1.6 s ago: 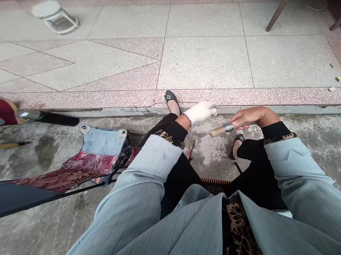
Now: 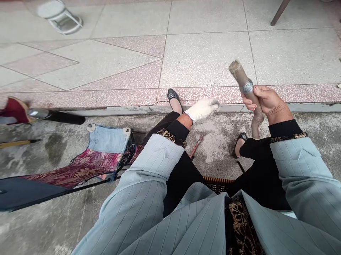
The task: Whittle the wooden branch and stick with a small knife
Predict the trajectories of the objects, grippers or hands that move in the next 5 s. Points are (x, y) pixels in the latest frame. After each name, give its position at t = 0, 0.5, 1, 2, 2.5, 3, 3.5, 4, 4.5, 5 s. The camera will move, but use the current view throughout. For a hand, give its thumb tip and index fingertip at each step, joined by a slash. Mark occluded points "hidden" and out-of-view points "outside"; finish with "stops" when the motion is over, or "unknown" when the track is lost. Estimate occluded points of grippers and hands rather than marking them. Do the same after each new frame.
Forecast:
crooked wooden branch with wound line: (253, 97) (230, 122) (240, 118) (249, 111) (241, 106) (243, 117) (239, 108) (236, 124) (236, 108) (234, 126)
thin reddish-brown stick: (197, 146) (196, 146) (198, 146) (202, 146) (205, 148) (206, 149) (207, 150) (202, 145) stops
right hand: (253, 89)/(244, 98) (225, 122)/(236, 123) (235, 116)/(239, 120) (246, 107)/(242, 113) (231, 102)/(238, 108) (237, 115)/(239, 120) (228, 103)/(236, 109) (238, 128)/(241, 129) (228, 110)/(238, 114) (234, 128)/(242, 129)

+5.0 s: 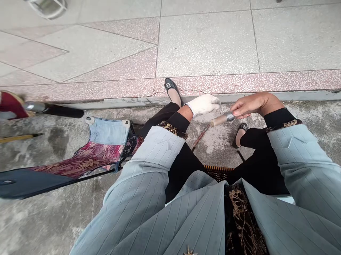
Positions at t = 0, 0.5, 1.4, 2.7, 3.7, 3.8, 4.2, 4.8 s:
crooked wooden branch with wound line: (233, 115) (241, 97) (243, 94) (243, 98) (240, 107) (233, 111) (233, 99) (232, 115)
thin reddish-brown stick: (201, 135) (211, 137) (219, 139) (221, 126) (222, 126) (223, 126) (224, 125) hidden
left hand: (217, 107)/(217, 109) (218, 108)/(219, 110) (224, 106)/(223, 110) (213, 98)/(214, 101) (220, 104)/(221, 107) (219, 105)/(220, 108) (221, 112)/(221, 113) (217, 103)/(219, 107)
right hand: (233, 117)/(241, 118) (229, 93)/(235, 99) (229, 87)/(235, 94) (238, 97)/(236, 102) (234, 106)/(238, 110) (232, 112)/(239, 114) (227, 103)/(238, 104) (230, 117)/(241, 116)

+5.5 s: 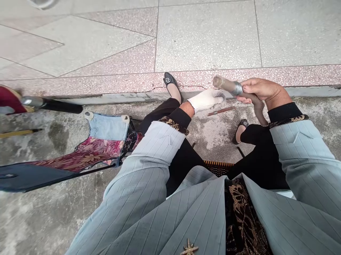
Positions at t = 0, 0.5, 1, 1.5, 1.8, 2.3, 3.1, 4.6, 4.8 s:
crooked wooden branch with wound line: (247, 93) (235, 92) (242, 100) (234, 94) (239, 92) (235, 92) (231, 107) (241, 90) (237, 106)
thin reddish-brown stick: hidden (221, 110) (219, 111) (217, 111) (216, 111) (212, 109) (213, 115) (211, 114) (208, 115)
right hand: (240, 91)/(240, 99) (228, 94)/(240, 98) (235, 100)/(239, 105) (226, 95)/(238, 99) (227, 87)/(235, 96) (227, 94)/(237, 98) (227, 111)/(238, 109) (231, 85)/(236, 94) (233, 106)/(240, 109)

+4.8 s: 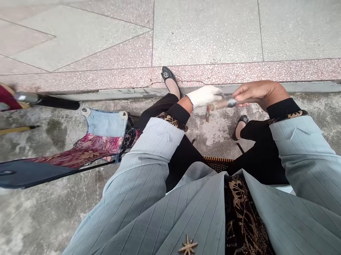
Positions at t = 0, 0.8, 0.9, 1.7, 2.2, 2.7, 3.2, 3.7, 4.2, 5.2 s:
crooked wooden branch with wound line: (237, 101) (244, 85) (244, 90) (243, 83) (237, 100) (234, 87) (235, 105) (235, 85) (238, 98) (237, 103)
thin reddish-brown stick: (208, 110) (204, 111) (203, 111) (199, 112) (202, 111) (200, 112) (196, 118) (199, 116) hidden hidden
left hand: (220, 99)/(222, 102) (222, 99)/(223, 102) (220, 97)/(221, 99) (223, 98)/(224, 100) (216, 90)/(218, 93) (222, 97)/(222, 99) (218, 92)/(220, 96) (221, 94)/(224, 97) unknown
right hand: (233, 101)/(240, 105) (232, 77)/(237, 87) (234, 84)/(238, 93) (230, 71)/(236, 83) (227, 99)/(239, 102) (225, 87)/(237, 92) (235, 104)/(242, 105) (225, 84)/(238, 90) (227, 97)/(237, 101) (232, 104)/(241, 107)

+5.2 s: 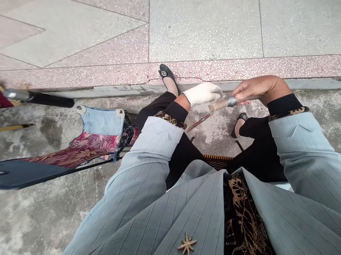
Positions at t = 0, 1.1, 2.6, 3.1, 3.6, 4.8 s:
crooked wooden branch with wound line: (237, 101) (231, 100) (241, 92) (235, 82) (240, 96) (239, 90)
thin reddish-brown stick: hidden (202, 123) (216, 120) (218, 121) hidden (220, 112)
right hand: (231, 101)/(241, 104) (225, 102)/(240, 102) (233, 90)/(238, 97) (226, 79)/(235, 86) (230, 96)/(238, 100) (230, 89)/(235, 95)

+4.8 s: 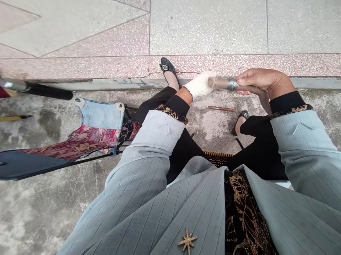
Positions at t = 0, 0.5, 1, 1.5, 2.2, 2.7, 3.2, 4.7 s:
crooked wooden branch with wound line: (243, 87) (236, 90) (232, 94) (239, 74) (239, 73) (229, 86) (232, 88) (237, 92)
thin reddish-brown stick: (221, 109) (221, 106) (221, 106) (225, 107) (218, 100) (212, 96) (211, 101) (202, 106)
left hand: (218, 87)/(221, 89) (221, 88)/(223, 91) (221, 87)/(223, 89) (223, 83)/(223, 85) (217, 84)/(219, 89) (215, 89)/(217, 93) (210, 84)/(212, 86) (215, 90)/(219, 90)
right hand: (234, 85)/(238, 92) (230, 91)/(243, 94) (229, 96)/(238, 98) (226, 61)/(228, 75) (226, 65)/(232, 74) (220, 87)/(232, 90) (220, 88)/(233, 96) (231, 92)/(236, 98)

